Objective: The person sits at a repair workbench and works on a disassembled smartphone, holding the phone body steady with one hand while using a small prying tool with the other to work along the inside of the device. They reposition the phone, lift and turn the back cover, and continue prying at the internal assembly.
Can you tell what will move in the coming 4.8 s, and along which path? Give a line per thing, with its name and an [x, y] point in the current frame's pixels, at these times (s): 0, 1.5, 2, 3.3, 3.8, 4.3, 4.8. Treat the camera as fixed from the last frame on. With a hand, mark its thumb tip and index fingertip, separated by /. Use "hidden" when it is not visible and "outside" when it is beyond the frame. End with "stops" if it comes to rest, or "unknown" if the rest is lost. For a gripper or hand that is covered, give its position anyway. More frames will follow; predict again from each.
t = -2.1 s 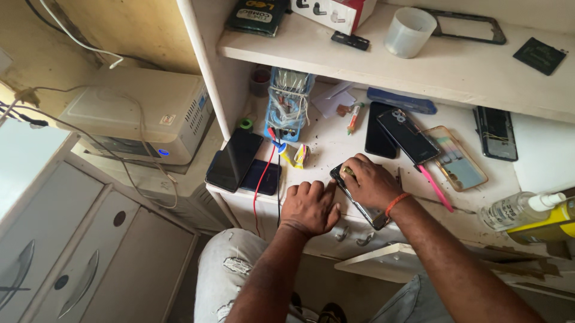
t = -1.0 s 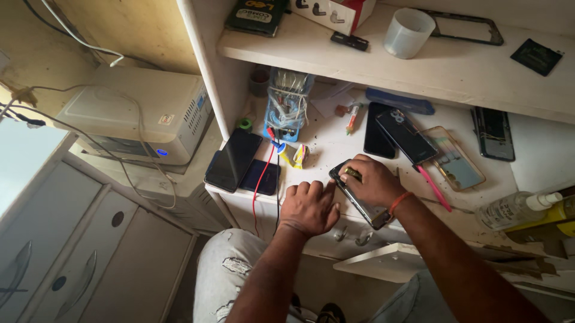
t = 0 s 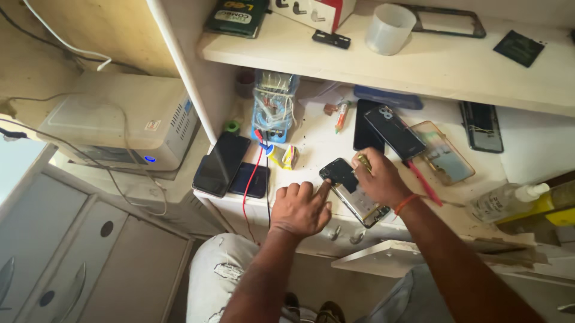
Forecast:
yellow-green precision screwdriver: [365, 162] [370, 169] [370, 169] [372, 173] [363, 181] [356, 185] [352, 186]
right hand: [355, 162]/[357, 161] [358, 172]/[361, 171] [359, 172]/[362, 170] [359, 173]/[361, 171] [352, 182]/[356, 177] [348, 187]/[349, 184] [350, 189]/[350, 184]

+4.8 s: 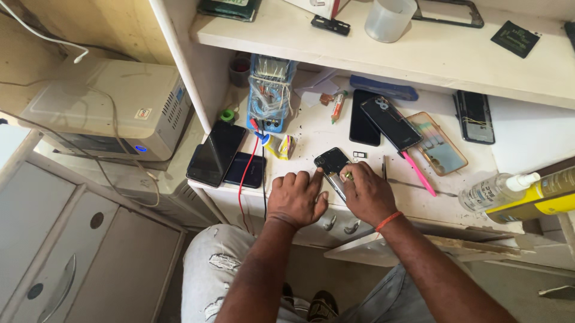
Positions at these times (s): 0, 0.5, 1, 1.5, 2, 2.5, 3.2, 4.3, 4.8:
yellow-green precision screwdriver: [348, 176] [335, 154] [334, 158] [336, 159] [339, 158] [337, 163] [349, 155] [359, 147] [354, 146]
right hand: [346, 179]/[346, 174] [333, 159]/[331, 156] [327, 159]/[327, 158] [328, 159]/[327, 158] [330, 160]/[328, 157] [329, 164]/[327, 160] [342, 152]/[340, 150] [342, 151]/[383, 128] [339, 152]/[370, 127]

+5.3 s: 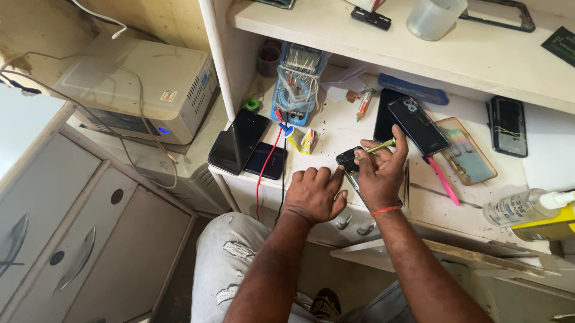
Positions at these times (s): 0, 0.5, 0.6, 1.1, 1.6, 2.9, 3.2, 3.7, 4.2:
yellow-green precision screwdriver: [377, 147] [375, 142] [373, 140] [367, 142] [367, 142] [365, 143] [360, 145] [366, 143] [375, 145]
right hand: [362, 153]/[394, 128] [360, 150]/[386, 122] [358, 149]/[383, 120] [358, 143]/[369, 127] [354, 144]/[365, 129] [347, 148]/[361, 128] [351, 149]/[353, 123] [352, 149]/[362, 124] [356, 150]/[372, 132]

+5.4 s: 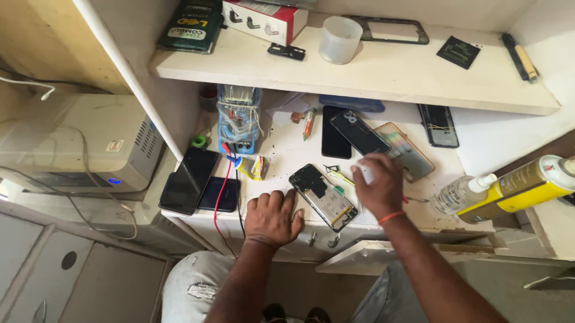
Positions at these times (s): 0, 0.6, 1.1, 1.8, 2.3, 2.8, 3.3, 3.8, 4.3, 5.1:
phone back cover with camera cutout: [359, 133] [352, 137] [331, 153] [316, 164] [320, 169] [338, 165] [346, 168] [336, 177] [343, 170] [341, 174]
right hand: [353, 169]/[360, 165] [368, 161]/[369, 160] [351, 184]/[354, 183] [339, 195]/[341, 193] [352, 191]/[358, 186] [373, 179]/[368, 177] [379, 181]/[376, 180] [370, 187]/[368, 187] [377, 182]/[376, 182] [374, 184]/[373, 185]

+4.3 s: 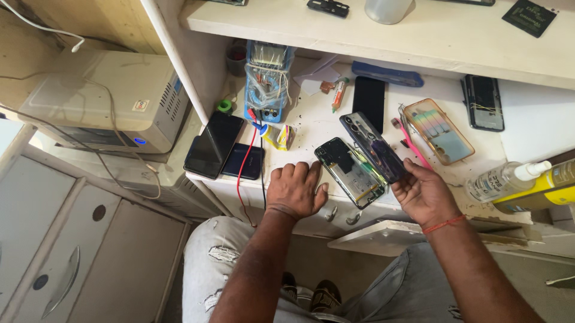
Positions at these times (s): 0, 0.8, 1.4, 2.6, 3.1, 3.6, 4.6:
phone back cover with camera cutout: [373, 147] [370, 151] [354, 162] [347, 164] [343, 169] [341, 177] [349, 181]
left hand: [324, 186]/[318, 162] [325, 187]/[318, 162] [324, 186]/[318, 161] [325, 186]/[310, 150] [324, 187]/[314, 153] [321, 191]/[317, 168] [322, 192]/[316, 175]
right hand: [408, 163]/[407, 163] [405, 165]/[403, 165] [391, 170]/[389, 170] [350, 206]/[354, 200] [352, 209]/[353, 204] [351, 219]/[351, 215] [357, 223]/[360, 218]

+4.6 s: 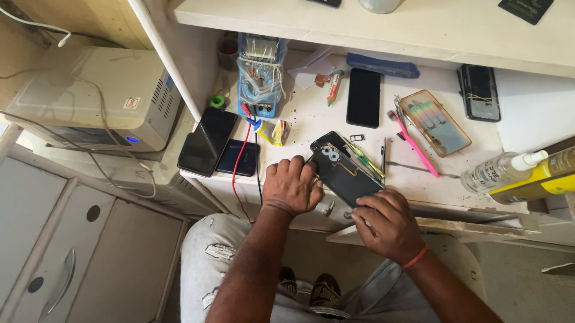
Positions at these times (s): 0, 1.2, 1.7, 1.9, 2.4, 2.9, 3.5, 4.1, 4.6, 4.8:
disassembled smartphone body: [351, 156] [351, 156] [351, 156] [351, 156] [345, 160] [337, 154] [338, 157] [341, 160] stops
phone back cover with camera cutout: [345, 174] [402, 140] [394, 151] [389, 146] [385, 142] stops
left hand: [319, 185]/[313, 169] [320, 183]/[313, 166] [320, 184]/[312, 166] [319, 184]/[312, 166] [320, 183]/[317, 157] [319, 184]/[318, 154] [319, 183]/[308, 144] stops
right hand: [354, 216]/[357, 210] [413, 173]/[415, 165] [405, 179]/[403, 172] [400, 175]/[396, 166] [342, 187]/[365, 166] [338, 185]/[356, 146] [345, 185]/[360, 147] [347, 187]/[361, 149] stops

